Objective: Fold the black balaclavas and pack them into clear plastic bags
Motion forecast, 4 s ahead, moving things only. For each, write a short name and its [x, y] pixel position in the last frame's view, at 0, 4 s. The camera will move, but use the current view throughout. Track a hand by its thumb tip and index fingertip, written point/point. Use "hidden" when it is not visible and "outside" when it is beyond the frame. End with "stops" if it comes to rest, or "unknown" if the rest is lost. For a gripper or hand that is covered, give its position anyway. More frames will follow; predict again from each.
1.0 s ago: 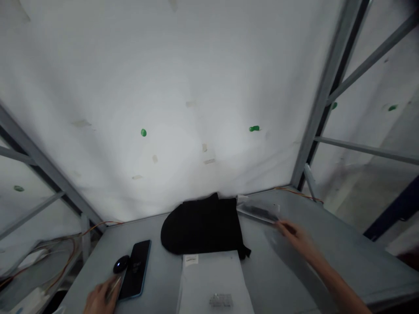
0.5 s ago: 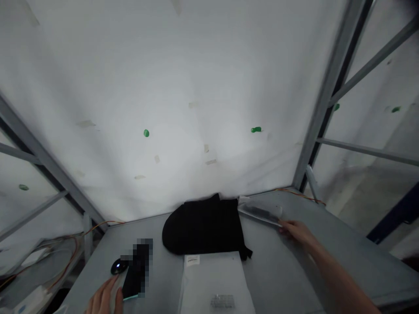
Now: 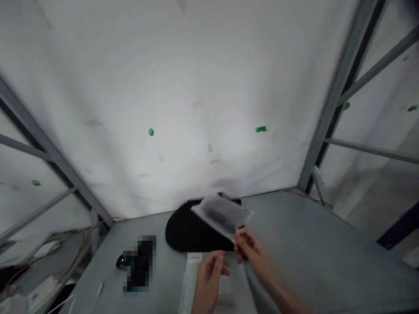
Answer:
left hand: [222, 257]/[226, 259] [166, 222]/[166, 219]

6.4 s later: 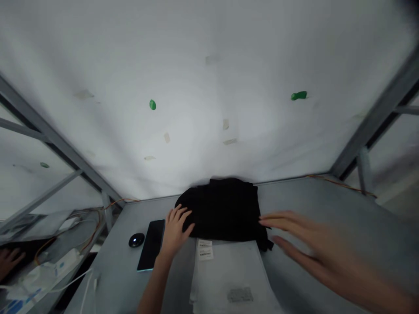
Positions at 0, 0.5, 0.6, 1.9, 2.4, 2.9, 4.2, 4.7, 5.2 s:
left hand: [191, 223]/[193, 211] [185, 224]/[186, 226] [184, 226]/[186, 228] [189, 213]/[188, 220] [186, 215]/[180, 225] [187, 215]/[186, 218] [207, 212]/[210, 213] [181, 208]/[179, 206] [182, 203]/[178, 207]
right hand: [283, 243]/[274, 226] [271, 222]/[264, 220] [273, 223]/[265, 219] [269, 212]/[261, 209] [264, 218]/[259, 214] unknown

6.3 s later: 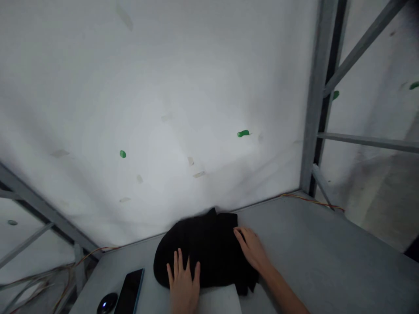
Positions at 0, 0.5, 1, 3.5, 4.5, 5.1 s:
clear plastic zip bag: [216, 301] [216, 301] [216, 301] [188, 268] [199, 239] [196, 238]
black balaclava: [209, 260] [205, 260] [211, 258] [207, 276] [198, 273] [202, 257]
left hand: [197, 265]/[191, 253] [236, 248]/[231, 227] [224, 247]/[215, 240] [155, 284]/[166, 268] [188, 256]/[197, 243] [188, 275]/[201, 253]
right hand: [237, 232]/[233, 231] [250, 225]/[246, 220] [242, 229]/[242, 224] [238, 268]/[218, 250] [208, 281]/[195, 275] [204, 257]/[199, 250]

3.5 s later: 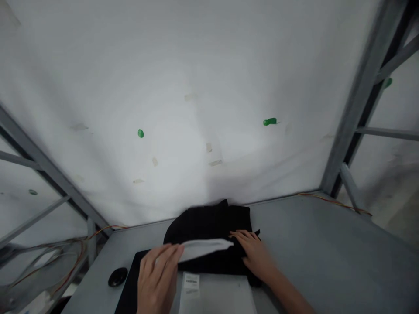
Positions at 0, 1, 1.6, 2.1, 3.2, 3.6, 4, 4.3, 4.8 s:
clear plastic zip bag: [202, 249] [208, 226] [203, 226] [198, 227] [201, 237] [205, 232] [202, 235] [199, 238] [197, 239]
black balaclava: [216, 262] [208, 257] [211, 243] [205, 241] [207, 243] [210, 236] [208, 236] [205, 239] [205, 239]
left hand: [170, 260]/[181, 247] [198, 240]/[208, 228] [197, 258]/[212, 238] [192, 257]/[206, 241] [198, 247]/[198, 240] [194, 239]/[201, 237] [195, 242]/[202, 242] [190, 255]/[192, 248] [181, 257]/[189, 252]
right hand: [249, 257]/[228, 238] [219, 265]/[206, 258] [214, 243]/[208, 236] [206, 241]/[198, 234] [222, 244]/[220, 239] [229, 236]/[223, 236] [225, 237]/[223, 239] [223, 239]/[222, 239] [200, 254]/[193, 254]

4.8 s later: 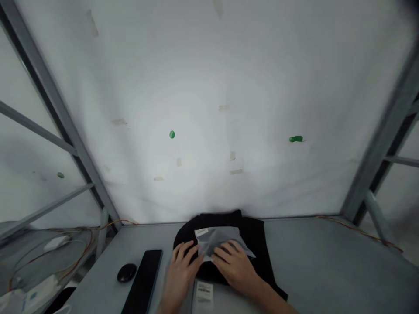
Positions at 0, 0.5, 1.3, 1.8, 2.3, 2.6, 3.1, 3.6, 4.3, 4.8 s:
clear plastic zip bag: [221, 242] [219, 243] [219, 245] [219, 244] [219, 245] [217, 245] [219, 244] [218, 245] [231, 247] [308, 249]
black balaclava: [221, 245] [221, 244] [221, 247] [221, 246] [221, 247] [220, 246] [221, 246] [222, 248] [232, 247] [310, 250]
left hand: [196, 261]/[204, 257] [194, 255]/[199, 253] [234, 263]/[240, 263] [234, 261]/[239, 263] [233, 257]/[237, 258] [236, 258]/[239, 260] [233, 258]/[236, 260] [217, 258]/[222, 254] [219, 260]/[224, 249] [206, 258]/[206, 244]
right hand: [216, 260]/[209, 259] [247, 252]/[241, 247] [252, 265]/[243, 257] [248, 261]/[241, 251] [249, 258]/[242, 250] [249, 257]/[242, 255] [243, 252]/[244, 252] [237, 263]/[232, 251] [254, 254]/[239, 243] [279, 249]/[273, 241]

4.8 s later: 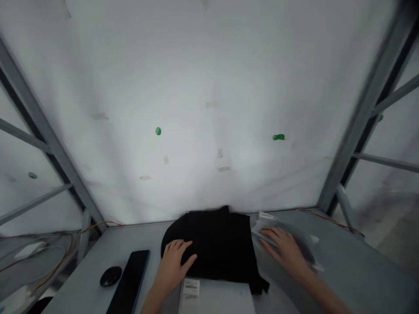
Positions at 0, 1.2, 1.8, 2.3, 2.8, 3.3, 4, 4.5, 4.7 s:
left hand: [193, 256]/[194, 242] [182, 252]/[185, 245] [180, 268]/[182, 268] [183, 261]/[184, 267] [184, 249]/[180, 263] [193, 238]/[195, 232] [194, 241]/[203, 241] [189, 251]/[197, 250] [191, 248]/[197, 248]
right hand: [263, 242]/[258, 235] [242, 266]/[233, 252] [261, 268]/[254, 268] [251, 244]/[248, 243] [250, 239]/[246, 234] [240, 234]/[234, 225] [236, 231]/[226, 209] [246, 242]/[240, 240] [249, 234]/[239, 235]

